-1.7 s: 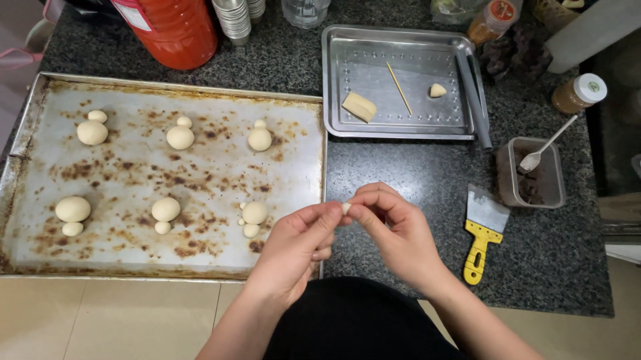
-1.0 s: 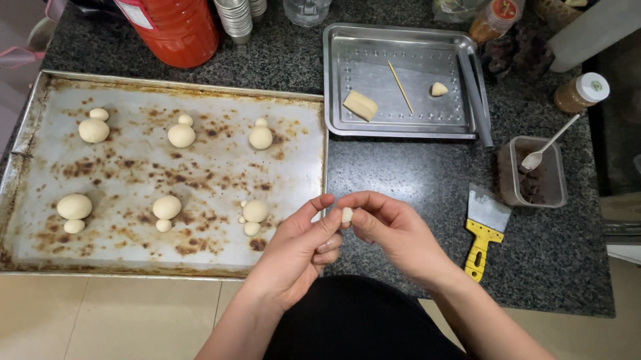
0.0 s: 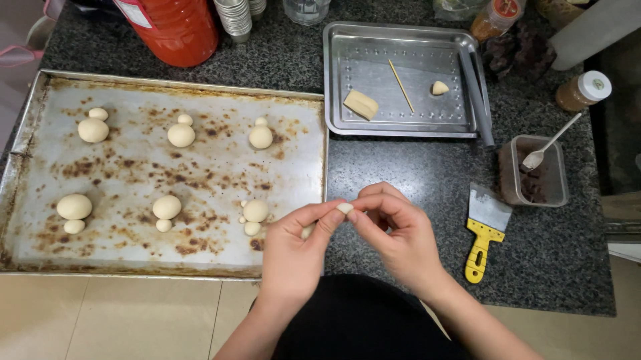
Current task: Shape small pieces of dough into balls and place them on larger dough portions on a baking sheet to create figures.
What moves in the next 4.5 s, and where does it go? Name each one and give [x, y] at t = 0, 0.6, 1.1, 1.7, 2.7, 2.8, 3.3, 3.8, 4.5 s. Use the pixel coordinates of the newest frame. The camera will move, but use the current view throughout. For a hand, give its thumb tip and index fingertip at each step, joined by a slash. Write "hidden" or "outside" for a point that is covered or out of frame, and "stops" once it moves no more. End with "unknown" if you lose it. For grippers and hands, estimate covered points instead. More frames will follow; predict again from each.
small dough ball: [345, 208] [336, 202] [348, 209] [347, 208] [276, 244] [277, 233] [267, 219] stops
lump of spare dough: [307, 231] [313, 237] [320, 235] hidden hidden hidden hidden hidden hidden
left hand: [343, 212]/[347, 203] [341, 211]/[353, 200] [351, 221]/[360, 212] [333, 207]/[349, 215] [264, 252]/[273, 247] [251, 248]/[253, 240] [232, 242]/[232, 231] [235, 241]/[235, 230] [236, 237]/[233, 228]
right hand: [352, 215]/[348, 214] [348, 214]/[343, 206] [355, 211]/[341, 201] [351, 212]/[341, 200] [277, 251]/[273, 244] [280, 239]/[278, 231] [267, 222]/[271, 215] [271, 227]/[276, 216] [263, 226]/[269, 221]

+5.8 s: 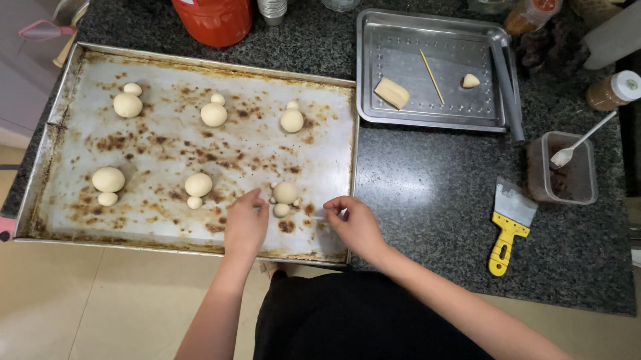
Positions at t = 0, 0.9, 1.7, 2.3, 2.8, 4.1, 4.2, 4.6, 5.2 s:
small dough ball: hidden hidden [402, 169] [363, 200] [365, 194] [362, 191] [362, 192] [362, 202] [363, 190]
lump of spare dough: hidden [350, 209] [359, 214] hidden hidden hidden hidden hidden [327, 206]
left hand: [266, 205]/[260, 192] [345, 204]/[349, 186] [358, 212]/[363, 212] [356, 194]/[360, 187] [350, 188]/[365, 201] [363, 193]/[357, 187] [361, 194]/[356, 188] [357, 197]/[358, 190] [366, 198]/[363, 181]
right hand: [331, 215]/[327, 208] [344, 218]/[338, 194] [399, 171]/[393, 171] [370, 205]/[363, 195] [370, 198]/[369, 199] [365, 198]/[360, 186] [366, 197]/[360, 189] [363, 206]/[354, 193] [371, 193]/[362, 191]

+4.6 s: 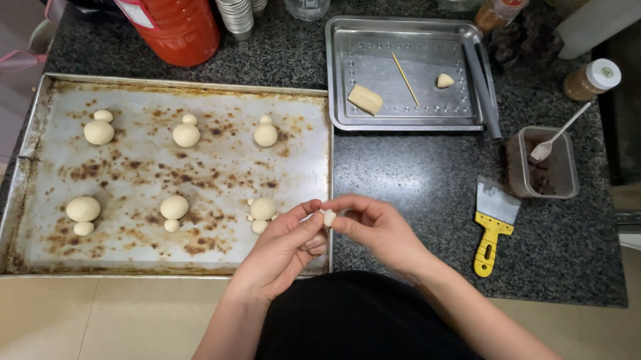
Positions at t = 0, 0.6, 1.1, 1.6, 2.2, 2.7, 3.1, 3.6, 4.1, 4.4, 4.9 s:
small dough ball: [329, 217] [327, 205] [327, 199] [315, 197] [336, 203] [338, 209] [330, 214] [321, 232] [295, 209] [280, 202] [278, 202]
left hand: [322, 213]/[326, 204] [331, 212]/[327, 195] [320, 202]/[328, 227] [317, 201]/[333, 207] [332, 211]/[343, 225] [332, 213]/[343, 216] [323, 208]/[339, 214] [313, 232]/[323, 234] [259, 242]/[259, 229] [236, 240]/[239, 228] [225, 235]/[230, 225]
right hand: [328, 222]/[320, 208] [334, 208]/[326, 206] [331, 207]/[334, 205] [329, 211]/[324, 201] [342, 205]/[327, 198] [336, 219]/[329, 203] [329, 228]/[325, 206] [319, 242]/[312, 228] [297, 217]/[294, 205] [284, 209]/[280, 202] [282, 206]/[276, 196]

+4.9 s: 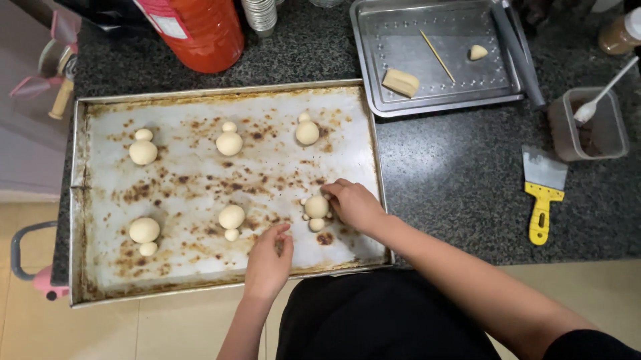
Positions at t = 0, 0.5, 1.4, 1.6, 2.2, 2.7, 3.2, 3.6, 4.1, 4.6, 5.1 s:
small dough ball: hidden hidden hidden hidden [300, 201] [182, 237] [167, 238] [153, 229] [152, 232] [158, 235] [145, 226]
left hand: [289, 238]/[289, 226] [274, 240]/[278, 231] [316, 253]/[329, 260] [313, 269]/[331, 268] [251, 250]/[265, 229] [178, 231]/[193, 225] [160, 230]/[183, 237] [145, 227]/[161, 219] [149, 221]/[168, 238] [154, 235]/[168, 227] [144, 233]/[159, 221]
right hand: [333, 201]/[325, 192] [345, 199]/[331, 183] [319, 264]/[307, 243] [316, 275]/[305, 262] [297, 205]/[289, 194] [176, 246]/[174, 229] [158, 240]/[158, 238] [151, 233]/[149, 225] [142, 240]/[143, 239] [156, 235]/[153, 235] [141, 233]/[138, 223]

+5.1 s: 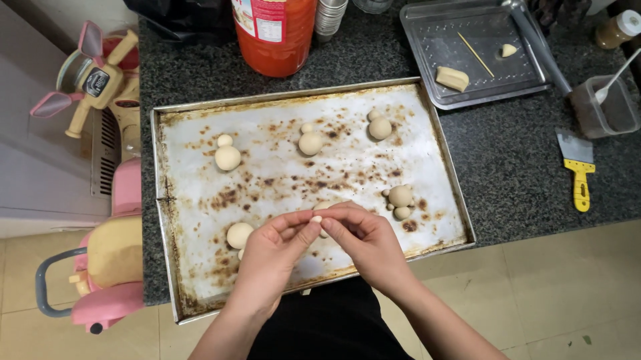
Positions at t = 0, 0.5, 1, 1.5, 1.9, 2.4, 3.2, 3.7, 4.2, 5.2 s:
small dough ball: [317, 219] [310, 224] [311, 222] [310, 219] [294, 217] [322, 230] [332, 246] [349, 225] [338, 222] hidden
left hand: [317, 226]/[317, 215] [313, 230]/[310, 220] [309, 229]/[312, 225] [305, 226]/[321, 240] [293, 220]/[310, 221] [319, 235]/[330, 229] [332, 246]/[339, 250] [302, 254]/[309, 231] [300, 247]/[306, 232] [310, 236]/[312, 219]
right hand: [323, 225]/[314, 216] [317, 229]/[307, 224] [317, 228]/[316, 226] [314, 229]/[317, 226] [318, 237]/[307, 220] [328, 233]/[317, 225] [332, 253]/[325, 239] [348, 227]/[347, 222] [338, 226]/[339, 220] [309, 252]/[304, 234]

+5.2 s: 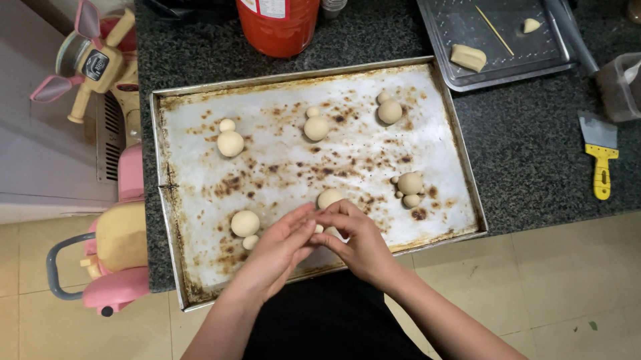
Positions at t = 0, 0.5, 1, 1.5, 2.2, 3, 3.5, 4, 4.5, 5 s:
small dough ball: hidden hidden [325, 219] [321, 214] [307, 222] [309, 211] [311, 220] [310, 211] [311, 203] [310, 205]
lump of spare dough: [319, 229] [323, 230] [311, 227] [301, 225] hidden hidden hidden hidden hidden hidden
left hand: [314, 222]/[316, 204] [317, 231]/[324, 233] [317, 222]/[321, 221] [305, 228]/[308, 219] [305, 209]/[312, 228] [302, 213]/[310, 210] [305, 212]/[320, 225] [303, 212]/[311, 208] [310, 208]/[312, 199] [308, 207]/[310, 203]
right hand: [313, 238]/[308, 220] [318, 232]/[316, 227] [321, 221]/[319, 226] [318, 218]/[317, 214] [308, 229]/[317, 205] [315, 213]/[304, 209] [313, 223]/[315, 221] [318, 213]/[309, 208] stops

